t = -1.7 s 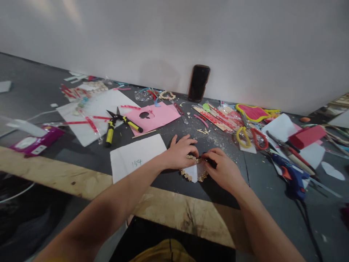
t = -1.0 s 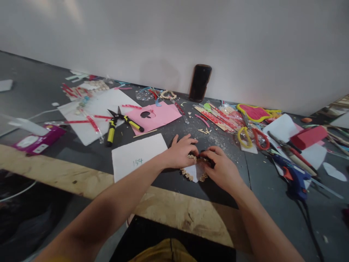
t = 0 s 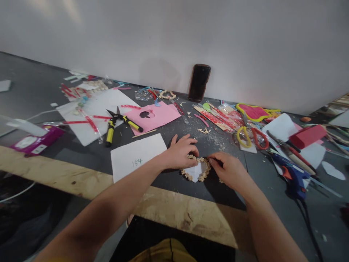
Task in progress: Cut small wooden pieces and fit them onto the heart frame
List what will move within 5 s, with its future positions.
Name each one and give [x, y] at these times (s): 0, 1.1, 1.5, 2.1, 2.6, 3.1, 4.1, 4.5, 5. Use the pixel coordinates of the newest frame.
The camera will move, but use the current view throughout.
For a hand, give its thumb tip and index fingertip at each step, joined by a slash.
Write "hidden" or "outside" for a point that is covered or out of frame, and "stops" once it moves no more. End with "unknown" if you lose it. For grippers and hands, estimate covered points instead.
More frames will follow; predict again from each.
small wooden flower piece: [221, 180] [221, 180] [221, 180] [221, 180] [221, 180] [221, 180] [205, 204] [197, 200] [197, 194]
left hand: [197, 164]/[197, 158] [192, 160]/[195, 156] [193, 160]/[195, 157] [192, 159]/[195, 157] [192, 160]/[195, 156] [192, 143]/[197, 138] [194, 206]/[200, 201] [196, 202]/[197, 196] [181, 192]/[186, 192]
right hand: [212, 159]/[206, 160] [203, 163]/[196, 158] [200, 160]/[196, 158] [199, 160]/[196, 158] [208, 150]/[204, 150] [233, 157]/[230, 149] [206, 208]/[206, 198] [204, 209]/[199, 203] [203, 198]/[199, 193]

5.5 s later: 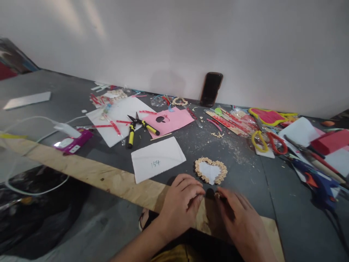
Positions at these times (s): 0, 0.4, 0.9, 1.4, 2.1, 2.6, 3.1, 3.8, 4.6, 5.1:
small wooden flower piece: [217, 195] [217, 194] [216, 186] [212, 185] [213, 186] [227, 196] hidden hidden hidden hidden
left hand: [201, 194]/[207, 195] [200, 194]/[206, 197] [199, 193]/[205, 196] [200, 194]/[206, 196] [199, 192]/[206, 196] [207, 193]/[211, 190] [221, 189]/[219, 186] [209, 184]/[212, 181] [213, 185]/[213, 186] [213, 182]/[212, 184]
right hand: [221, 199]/[216, 191] [222, 199]/[217, 195] [221, 193]/[217, 189] [217, 190]/[213, 186] [217, 190]/[215, 186] [231, 200]/[228, 193] [241, 205]/[234, 198] [238, 205]/[231, 198] stops

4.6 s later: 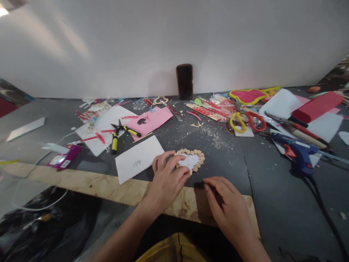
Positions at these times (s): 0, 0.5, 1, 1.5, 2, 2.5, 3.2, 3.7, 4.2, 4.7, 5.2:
small wooden flower piece: hidden hidden hidden [193, 161] [188, 163] [186, 180] [188, 167] [189, 166] [189, 166] [193, 168] [193, 168]
left hand: [187, 173]/[189, 173] [188, 170]/[188, 172] [181, 167]/[185, 162] [181, 169]/[184, 163] [180, 168]/[184, 164] [181, 178]/[185, 176] [181, 168]/[185, 163] [181, 166]/[185, 165] [181, 167]/[184, 166] [183, 170]/[185, 164] [170, 164]/[181, 163]
right hand: [208, 187]/[202, 182] [208, 187]/[202, 183] [206, 184]/[202, 176] [194, 162]/[195, 160] [189, 167]/[187, 162] [191, 183]/[188, 178] [193, 172]/[190, 166] [193, 172]/[190, 166] [191, 172]/[190, 166] [201, 170]/[199, 163] [205, 170]/[200, 163]

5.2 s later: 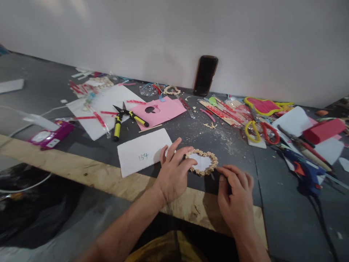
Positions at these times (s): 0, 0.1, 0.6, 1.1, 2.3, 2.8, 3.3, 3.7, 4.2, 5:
left hand: [185, 165]/[196, 165] [181, 165]/[194, 166] [178, 161]/[191, 161] [186, 146]/[200, 148] [191, 151]/[202, 152] [189, 148]/[198, 148] [191, 149]/[196, 149] [190, 150]/[196, 150] [190, 150]/[196, 150] [187, 148]/[197, 147]
right hand: [222, 177]/[217, 169] [219, 178]/[215, 171] [221, 183]/[215, 172] [240, 150]/[233, 144] [228, 151]/[224, 147] [210, 151]/[206, 149] [203, 151]/[201, 150] [203, 152]/[201, 149] [203, 152]/[200, 150] [218, 146]/[211, 144]

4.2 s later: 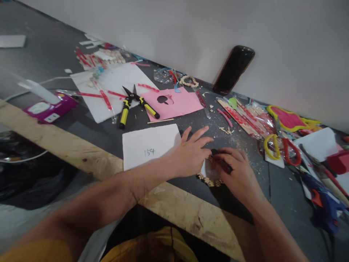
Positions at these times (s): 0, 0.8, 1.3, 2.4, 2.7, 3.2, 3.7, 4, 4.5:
left hand: [202, 156]/[208, 157] [200, 153]/[210, 154] [201, 153]/[209, 155] [206, 163]/[216, 164] [206, 166]/[215, 166] [207, 166]/[215, 166] [199, 145]/[211, 145] [199, 144]/[210, 142] [202, 146]/[212, 145]
right hand: [216, 161]/[213, 158] [236, 158]/[226, 154] [237, 159]/[229, 155] [230, 165]/[224, 158] [232, 163]/[224, 157] [234, 162]/[226, 156] [239, 161]/[233, 156] [240, 160]/[233, 155] [245, 160]/[239, 155]

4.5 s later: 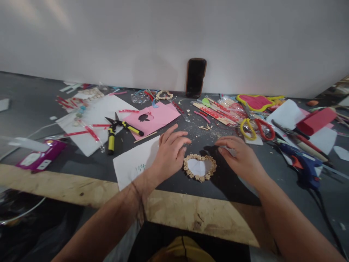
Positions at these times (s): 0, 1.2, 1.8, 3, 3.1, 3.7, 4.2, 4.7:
small wooden flower piece: hidden hidden [199, 158] [185, 138] stops
left hand: [182, 147]/[190, 144] [197, 162]/[199, 154] [198, 158]/[201, 156] [183, 138]/[185, 136] [183, 139]/[185, 136] stops
right hand: [221, 148]/[216, 145] [214, 182]/[208, 180] [216, 186]/[210, 185] [199, 157]/[198, 158] [199, 158]/[198, 158] [199, 158]/[198, 158] [198, 157]/[200, 156] [198, 158]/[199, 155]

